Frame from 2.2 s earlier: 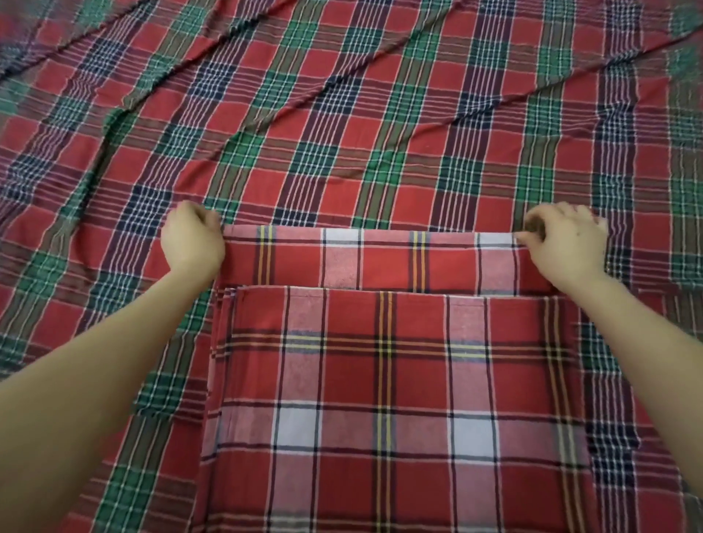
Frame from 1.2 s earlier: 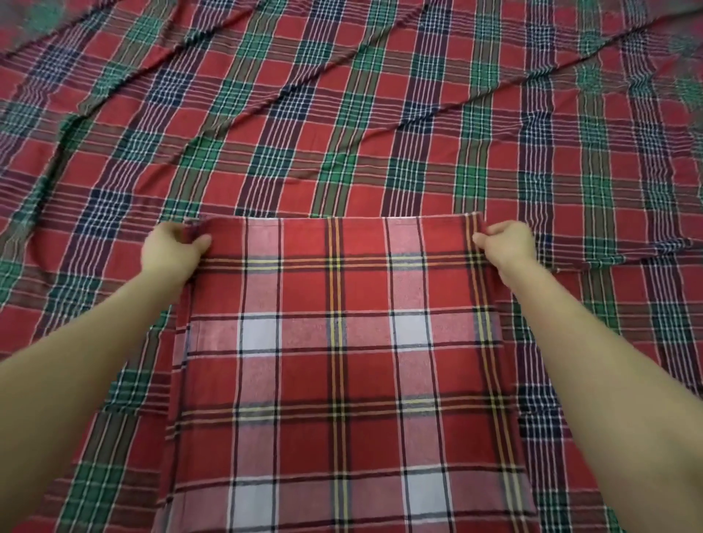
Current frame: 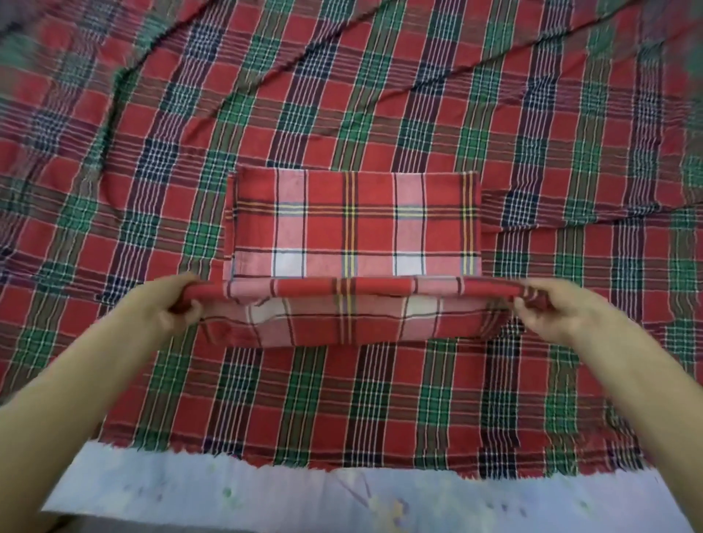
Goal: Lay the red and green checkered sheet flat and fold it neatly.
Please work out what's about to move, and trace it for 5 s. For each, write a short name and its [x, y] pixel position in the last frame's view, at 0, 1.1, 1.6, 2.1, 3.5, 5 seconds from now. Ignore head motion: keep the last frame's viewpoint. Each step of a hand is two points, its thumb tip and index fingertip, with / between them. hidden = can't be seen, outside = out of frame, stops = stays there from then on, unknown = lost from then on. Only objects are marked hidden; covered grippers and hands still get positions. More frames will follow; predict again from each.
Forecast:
red, pink and white plaid cloth: [351, 264] [345, 237] [346, 239] [309, 229] [248, 225] [146, 513]
left hand: [203, 281]/[201, 284] [312, 200]/[301, 176] [385, 282]/[379, 253] [303, 204]/[311, 206] [226, 233]/[217, 229] outside/[69, 474]
right hand: [511, 288]/[508, 288] [421, 210]/[426, 190] [453, 269]/[463, 269] [328, 291]/[331, 255] [229, 265]/[227, 253] [201, 427]/[273, 357]

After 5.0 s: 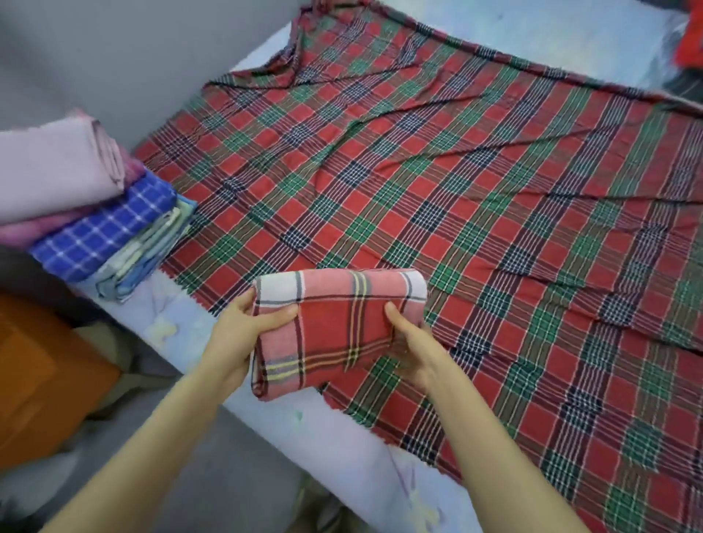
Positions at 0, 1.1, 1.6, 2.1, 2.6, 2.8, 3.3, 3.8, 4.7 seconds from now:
red, pink and white plaid cloth: [335, 327] outside outside outside [0, 145] outside outside outside outside
red and green checkered sheet: [494, 220] [494, 220] [494, 220] [252, 103] [237, 110] [226, 95] [273, 77] [241, 19] [472, 103]
left hand: [304, 310]/[292, 288] outside outside/[1, 98] [45, 111]/[47, 111] [44, 113]/[45, 111] [33, 111]/[36, 110] [42, 109]/[41, 106] [134, 117]/[147, 114] [247, 30]/[237, 56]
right hand: [379, 299]/[399, 309] [36, 108]/[92, 124] [30, 128]/[68, 140] [137, 150]/[155, 154] [153, 160]/[144, 160] [148, 150]/[144, 152] [267, 103]/[265, 107] [206, 14]/[186, 4] [361, 59]/[359, 87]

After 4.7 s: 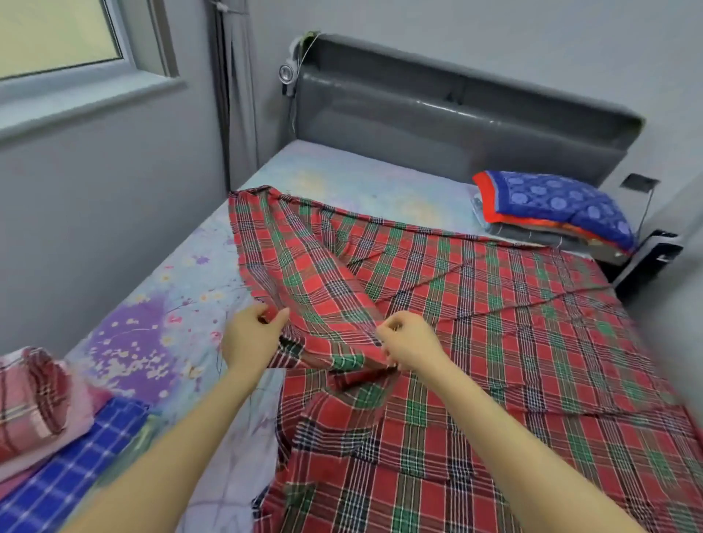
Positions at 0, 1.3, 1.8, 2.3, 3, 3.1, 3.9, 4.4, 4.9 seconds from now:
red and green checkered sheet: [461, 352] [674, 485] outside [660, 450] [618, 428] [609, 430] outside outside outside
left hand: [288, 308]/[279, 323] outside outside outside [639, 459]/[620, 457] [631, 460]/[614, 459] outside outside outside
right hand: [382, 325]/[380, 339] outside outside outside outside outside outside outside outside

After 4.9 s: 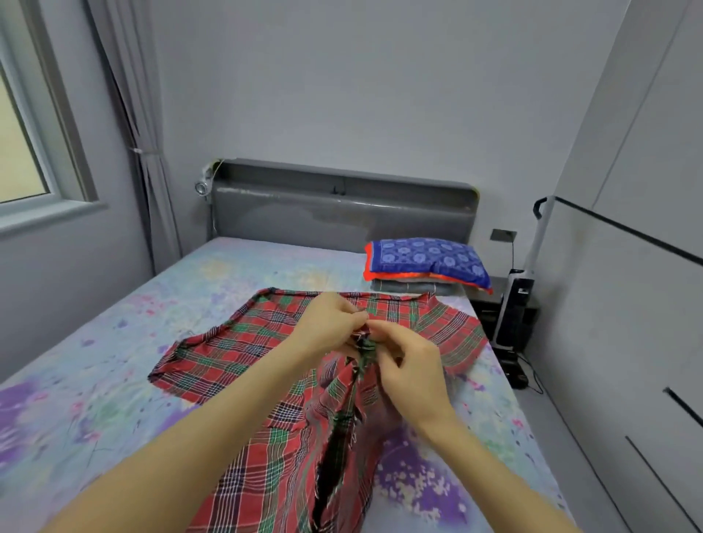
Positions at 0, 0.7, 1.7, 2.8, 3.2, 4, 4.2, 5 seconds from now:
red and green checkered sheet: [308, 396] [320, 378] [326, 352] [306, 428] [298, 375] [291, 360] [293, 360] [315, 351]
left hand: [367, 313]/[365, 333] [352, 257]/[351, 238] [330, 347]/[324, 347] [368, 366]/[359, 342] [296, 409]/[285, 396] [260, 412]/[265, 416] [272, 410]/[278, 413] [165, 424]/[176, 392]
right hand: [378, 342]/[364, 317] [352, 261]/[347, 247] [368, 209]/[365, 199] [351, 379]/[357, 364] [341, 312]/[347, 308] [310, 249]/[328, 253] [307, 247]/[320, 249] [378, 251]/[389, 263]

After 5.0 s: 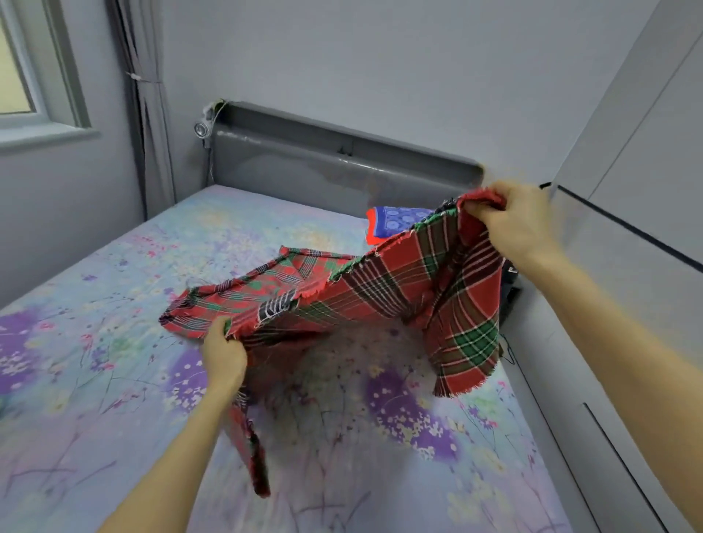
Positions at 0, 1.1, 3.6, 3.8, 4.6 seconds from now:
red and green checkered sheet: [341, 299] [296, 314] [305, 414] [305, 414] [359, 459]
left hand: [224, 347]/[229, 319] [151, 217]/[144, 198] unknown
right hand: [465, 201]/[474, 213] [429, 271]/[432, 263] unknown

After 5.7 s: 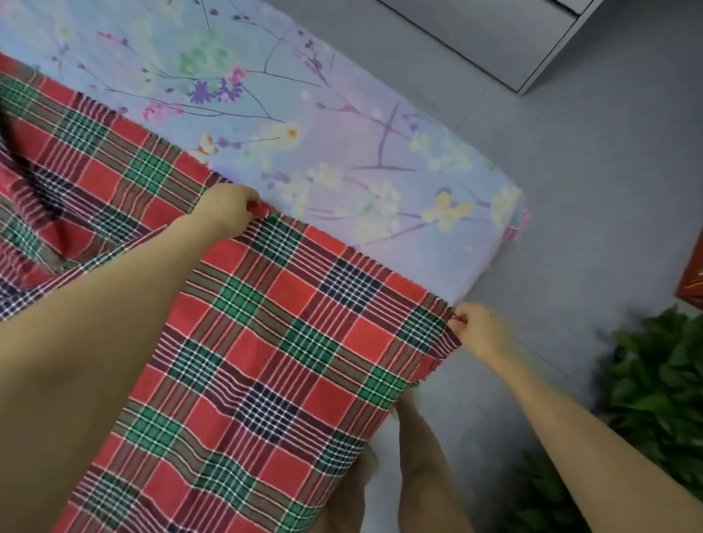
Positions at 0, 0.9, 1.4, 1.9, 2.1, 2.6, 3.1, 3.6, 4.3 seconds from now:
red and green checkered sheet: [225, 330] [47, 303] [5, 297] [7, 261] [1, 235] outside outside outside [13, 227]
left hand: [256, 211]/[254, 207] [43, 315]/[32, 297] outside outside outside outside outside outside outside
right hand: [452, 319]/[458, 328] [131, 264]/[132, 229] outside/[34, 202] [61, 137]/[57, 145] [58, 130]/[64, 138] [63, 90]/[79, 94] outside/[24, 74] [99, 78]/[111, 52] [135, 88]/[136, 67]

